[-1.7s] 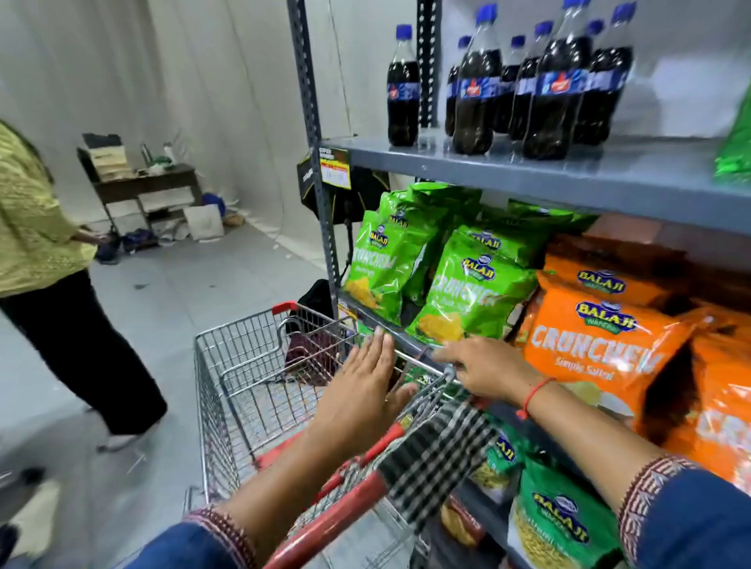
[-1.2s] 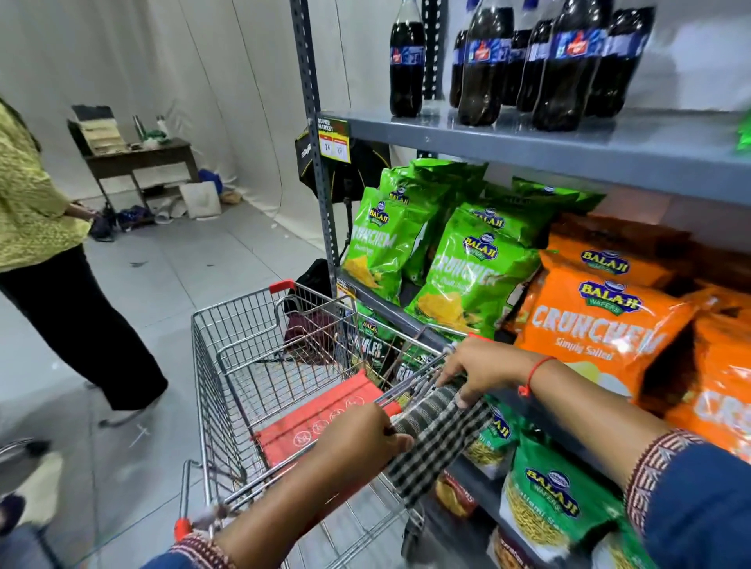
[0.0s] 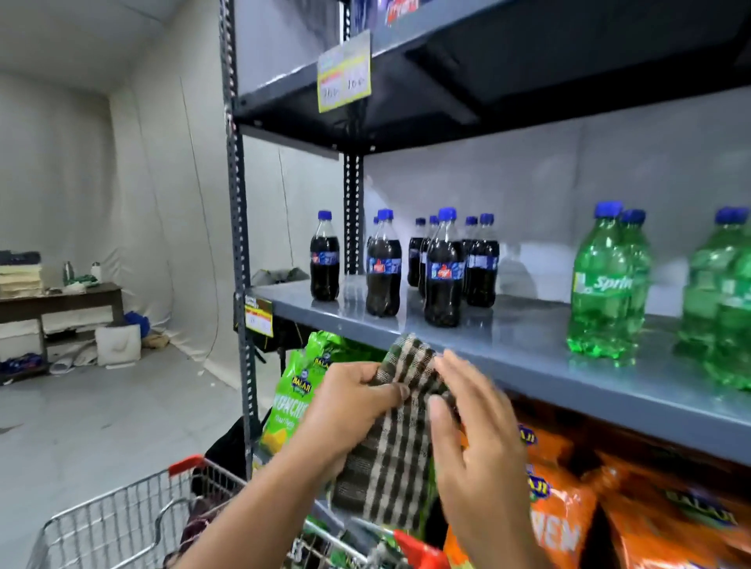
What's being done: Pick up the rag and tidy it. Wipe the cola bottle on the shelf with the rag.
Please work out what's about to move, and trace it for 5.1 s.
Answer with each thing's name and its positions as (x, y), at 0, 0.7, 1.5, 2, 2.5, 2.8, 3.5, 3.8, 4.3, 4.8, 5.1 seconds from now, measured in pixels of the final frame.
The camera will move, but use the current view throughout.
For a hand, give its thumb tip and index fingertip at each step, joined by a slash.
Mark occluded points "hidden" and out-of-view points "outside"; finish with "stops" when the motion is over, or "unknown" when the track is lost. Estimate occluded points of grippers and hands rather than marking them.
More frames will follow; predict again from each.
black and white checkered rag: (393, 440) (345, 323) (359, 283) (358, 278) (360, 272) (362, 273) (364, 272) (363, 277) (360, 281) (358, 272) (372, 268)
left hand: (413, 390)/(416, 396) (339, 220)/(356, 231) (390, 210)/(396, 217) (391, 210)/(395, 215) (389, 210)/(395, 214) (391, 211)/(398, 216) (393, 213)/(406, 218) stops
right hand: (424, 392)/(431, 343) (353, 314)/(386, 266) (372, 269)/(370, 232) (369, 282)/(376, 265) (371, 278)/(379, 248) (366, 276)/(372, 253) (365, 280)/(370, 259) (368, 279)/(368, 259) (388, 264)/(385, 235) (371, 284)/(379, 263) (375, 298)/(374, 258)

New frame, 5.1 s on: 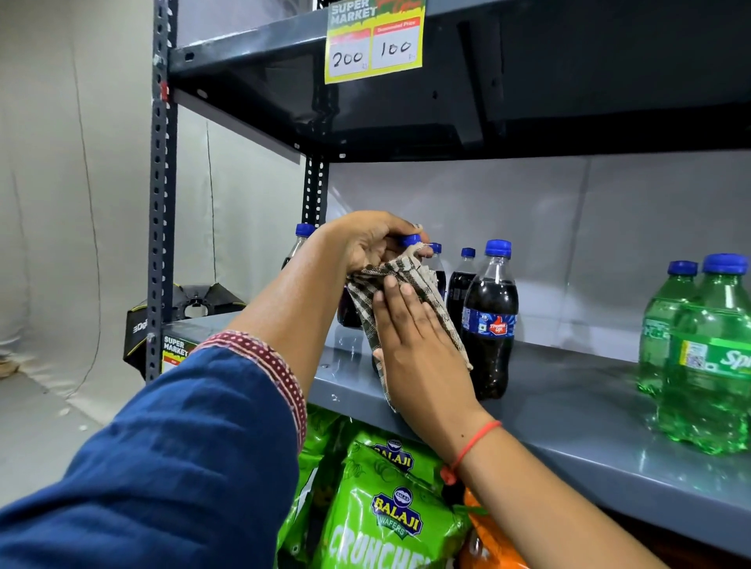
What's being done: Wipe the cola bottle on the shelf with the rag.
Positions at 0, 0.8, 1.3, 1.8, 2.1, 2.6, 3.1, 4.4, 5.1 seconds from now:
black and white checkered rag: (399, 314) (387, 311) (408, 337) (505, 334) (481, 326) (475, 325) (471, 320) (509, 329) (717, 370)
left hand: (418, 235)/(428, 247) (424, 235)/(430, 246) (419, 232)/(429, 244) (525, 188)/(522, 205) (511, 236)/(518, 253) (520, 238)/(530, 255) (517, 239)/(526, 253) (519, 237)/(527, 252) outside
right hand: (385, 351)/(387, 296) (393, 354)/(396, 286) (442, 364)/(405, 290) (537, 407)/(514, 312) (481, 358)/(497, 299) (478, 370)/(493, 295) (488, 365)/(501, 292) (546, 371)/(546, 280) outside

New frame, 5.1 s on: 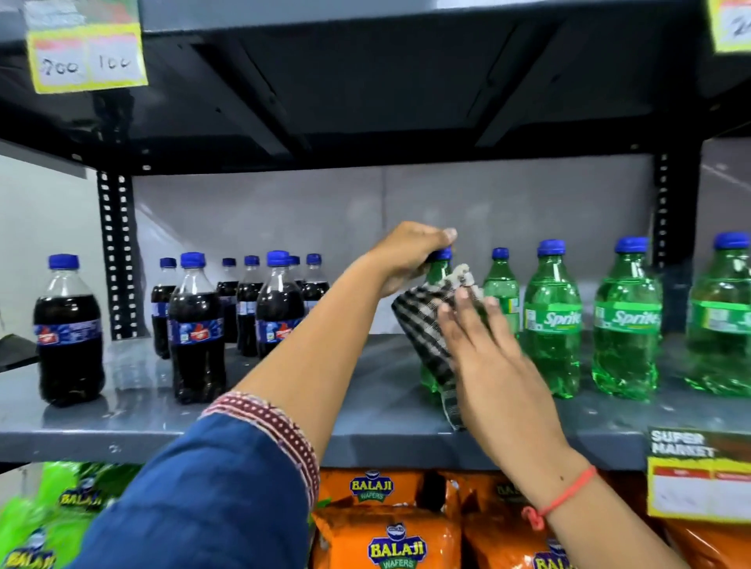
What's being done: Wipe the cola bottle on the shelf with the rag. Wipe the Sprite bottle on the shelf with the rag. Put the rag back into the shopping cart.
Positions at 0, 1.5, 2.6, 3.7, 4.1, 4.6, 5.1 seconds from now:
black and white checkered rag: (434, 334) (430, 327) (454, 347) outside outside hidden outside
left hand: (455, 234)/(461, 251) (453, 243)/(462, 255) (455, 244)/(460, 252) outside/(428, 499) outside unknown
right hand: (472, 366)/(453, 304) (454, 357)/(448, 295) (459, 333)/(480, 289) (498, 528)/(468, 485) outside outside outside

